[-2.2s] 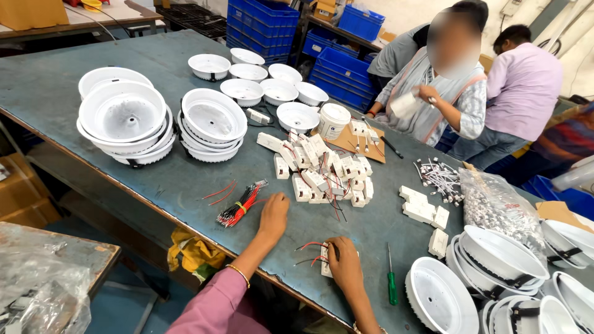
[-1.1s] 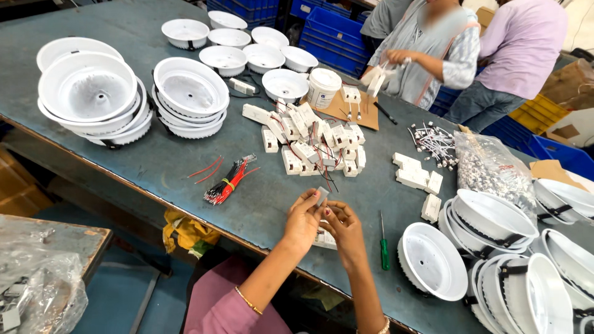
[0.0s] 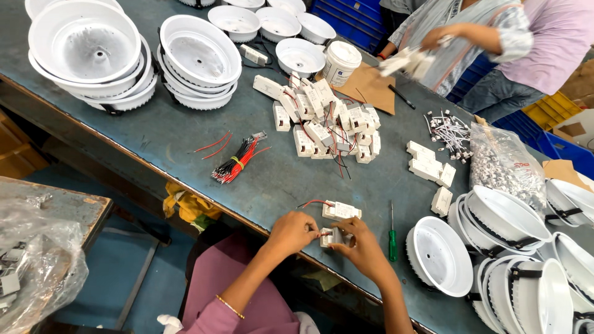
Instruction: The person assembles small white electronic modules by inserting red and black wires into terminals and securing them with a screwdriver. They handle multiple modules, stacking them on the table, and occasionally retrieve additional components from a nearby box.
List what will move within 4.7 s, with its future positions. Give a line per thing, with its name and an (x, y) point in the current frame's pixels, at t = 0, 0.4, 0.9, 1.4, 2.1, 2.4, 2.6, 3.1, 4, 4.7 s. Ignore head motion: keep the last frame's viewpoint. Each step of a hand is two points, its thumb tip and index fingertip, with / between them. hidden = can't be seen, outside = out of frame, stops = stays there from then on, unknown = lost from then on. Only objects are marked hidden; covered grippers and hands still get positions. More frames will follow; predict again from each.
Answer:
white module with red and black wires: (336, 238) (330, 235) (329, 236) (330, 236) (332, 235) (343, 229) (352, 230) (381, 165) (462, 183) (462, 183)
left hand: (317, 234)/(315, 234) (319, 235)/(316, 231) (318, 235)/(317, 232) (330, 246)/(323, 233) (330, 239)/(324, 229) (321, 217)/(323, 201) (304, 192)/(305, 180) (309, 199)/(313, 201) (332, 204)/(332, 206) (331, 210)/(335, 197)
right hand: (331, 248)/(332, 226) (323, 249)/(323, 226) (328, 250)/(327, 230) (325, 247)/(331, 228) (321, 242)/(331, 231) (338, 238)/(340, 225) (354, 229)/(349, 218) (391, 157)/(381, 154) (331, 226)/(332, 208) (350, 223)/(359, 208)

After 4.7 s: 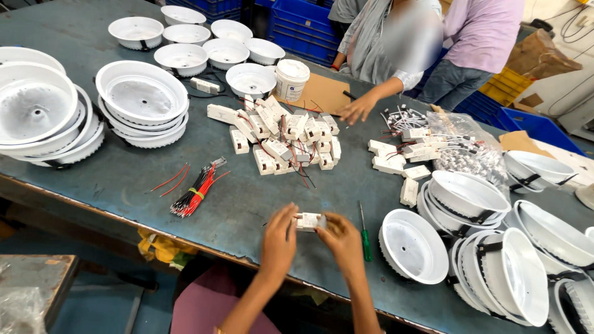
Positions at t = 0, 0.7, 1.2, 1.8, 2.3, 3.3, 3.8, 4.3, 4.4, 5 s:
white module with red and black wires: (308, 222) (304, 223) (304, 222) (303, 226) (299, 223) (292, 227) (285, 226) (284, 236) (284, 234) (349, 127)
small grey terminal cover: (321, 221) (301, 223) (300, 224) hidden hidden (306, 228) hidden hidden hidden hidden
left hand: (294, 221)/(295, 208) (290, 225)/(290, 223) (291, 225)/(291, 222) (300, 233)/(296, 221) (290, 224)/(286, 212) (287, 233)/(285, 221) (283, 230)/(283, 219) (276, 241)/(275, 234) (275, 238)/(273, 232) (264, 218)/(262, 218)
right hand: (317, 230)/(324, 213) (302, 231)/(297, 212) (301, 235)/(302, 216) (296, 235)/(301, 217) (292, 233)/(295, 219) (292, 235)/(295, 220) (278, 236)/(285, 220) (276, 245)/(284, 233) (275, 243)/(284, 232) (337, 129)/(351, 127)

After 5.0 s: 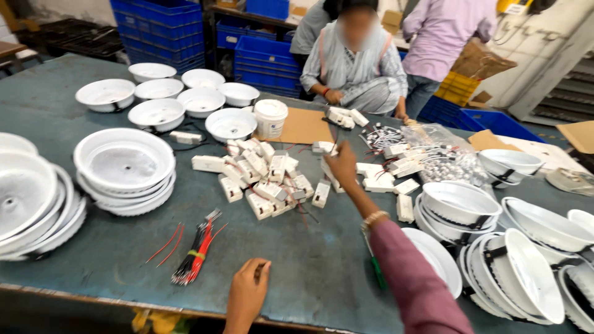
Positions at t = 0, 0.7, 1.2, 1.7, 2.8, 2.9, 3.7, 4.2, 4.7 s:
white module with red and black wires: (334, 152) (289, 146) stops
white rectangular module: (369, 170) (367, 162) (358, 187) (292, 229) (274, 238) (274, 238) (274, 238) (274, 238) (280, 236)
white rectangular module: (378, 184) (379, 170) (368, 196) (303, 242) (288, 249) (288, 249) (288, 249) (288, 249) (296, 243)
white rectangular module: hidden hidden (377, 204) (313, 258) (309, 257) (309, 257) (309, 257) (309, 257) (313, 253)
white rectangular module: (406, 207) (406, 207) (406, 207) (406, 207) (394, 202) (393, 202) (329, 289) (333, 283) (334, 287)
white rectangular module: hidden hidden hidden hidden hidden hidden (381, 306) (346, 288) (344, 287)
left hand: (268, 264)/(266, 265) (265, 259)/(263, 260) (263, 262)/(262, 261) (265, 261)/(263, 262) (264, 264)/(262, 264) (264, 264)/(262, 264) (333, 300)/(318, 278) (344, 310)/(320, 278) (323, 263)/(276, 221)
right hand: (323, 157)/(336, 151) (360, 165)/(363, 157) (351, 189)/(358, 180) (308, 218)/(312, 201) (387, 179)/(393, 176) (386, 174)/(391, 171) (370, 258)/(356, 262) (368, 258)/(359, 259) (324, 295)/(331, 271)

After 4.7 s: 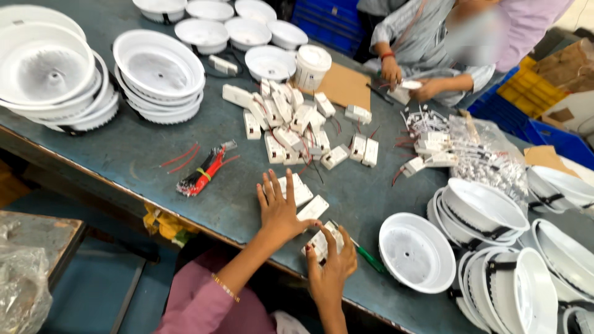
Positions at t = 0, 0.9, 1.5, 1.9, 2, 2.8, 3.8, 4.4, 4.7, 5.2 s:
white rectangular module: (286, 184) (267, 190) (286, 196) (274, 190) (272, 188) (284, 191) (312, 202) (311, 196) (307, 194) (310, 197)
white rectangular module: (299, 195) (284, 202) (281, 215) (267, 208) (260, 205) (282, 205) (306, 215) stops
white rectangular module: (313, 210) (299, 205) (283, 233) (269, 227) (264, 226) (282, 221) (302, 230) (301, 226) stops
white rectangular module: (322, 240) (323, 253) (323, 253) (323, 253) (323, 253) (314, 247) (304, 253) (297, 239) (300, 238) (303, 242)
white rectangular module: (332, 248) (331, 258) (331, 258) (331, 258) (331, 258) (325, 255) (300, 269) (294, 252) (298, 252) (303, 259)
left hand: (319, 223)/(287, 168) (250, 193)/(283, 185) (283, 180)/(298, 210) (279, 178)/(281, 196) (275, 169)/(270, 182) (277, 246)/(289, 184) (310, 212)/(318, 186) (288, 193)/(292, 175) (303, 200)/(301, 176) (231, 177)/(228, 167)
right hand: (310, 250)/(325, 231) (290, 242)/(317, 223) (287, 205)/(291, 181) (270, 200)/(281, 179) (265, 199)/(278, 178) (310, 247)/(351, 243) (306, 286)/(301, 247) (316, 225)/(327, 203) (325, 199)/(323, 194) (351, 248)/(343, 247)

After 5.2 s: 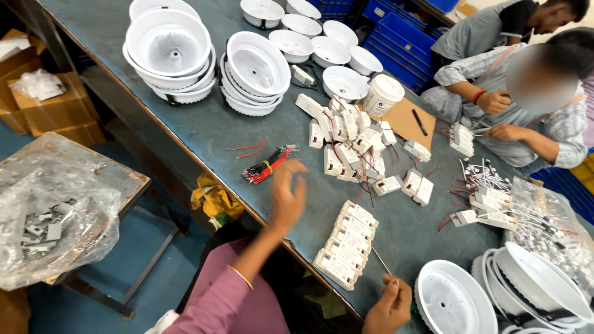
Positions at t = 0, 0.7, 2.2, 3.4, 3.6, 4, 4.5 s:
banded bundle of red and black wires: (265, 166) (265, 166) (312, 256) (304, 252) (313, 239) (325, 239) (313, 243)
loose red wires: (249, 148) (267, 149) hidden (288, 220) (293, 190) (300, 194) (312, 200)
left hand: (301, 180)/(301, 171) (256, 154)/(253, 146) (307, 263)/(314, 257) (290, 229)/(296, 228) (294, 199)/(295, 198) (321, 219)/(314, 212) (309, 229)/(307, 228)
right hand: (396, 280)/(387, 277) (392, 282)/(385, 285) (321, 259)/(315, 265) (310, 250)/(313, 235) (319, 238)/(320, 225) (329, 240)/(334, 227) (313, 243)/(316, 230)

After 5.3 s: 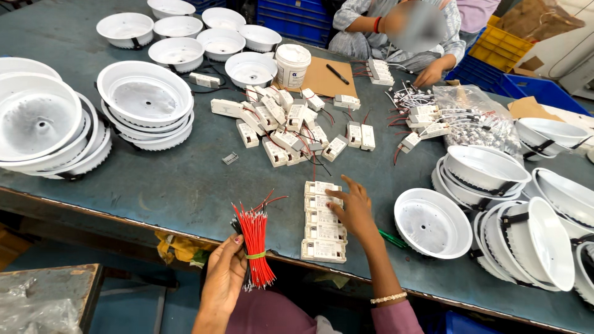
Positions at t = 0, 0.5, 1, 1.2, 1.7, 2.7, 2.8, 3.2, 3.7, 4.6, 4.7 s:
banded bundle of red and black wires: (254, 254) (289, 266) (305, 270) (304, 272) (305, 274) (299, 274) (299, 275) (299, 276) (301, 277) (237, 207) (218, 190)
few black wires: hidden hidden hidden hidden hidden hidden hidden hidden (277, 262) (27, 313) (43, 298)
left hand: (236, 239)/(245, 235) (274, 248)/(276, 245) (287, 259)/(290, 258) (289, 259)/(292, 260) (288, 261)/(288, 253) (285, 257)/(275, 263) (284, 257)/(275, 264) (283, 259)/(274, 265) (281, 262)/(286, 256) outside/(19, 306) (28, 310)/(53, 293)
right hand: (330, 207)/(328, 194) (306, 257)/(309, 226) (303, 265)/(304, 249) (303, 267)/(303, 251) (302, 268)/(302, 253) (293, 272)/(297, 257) (292, 272)/(297, 257) (292, 274)/(296, 259) (297, 263)/(291, 257) (234, 198)/(235, 192) (212, 180)/(216, 174)

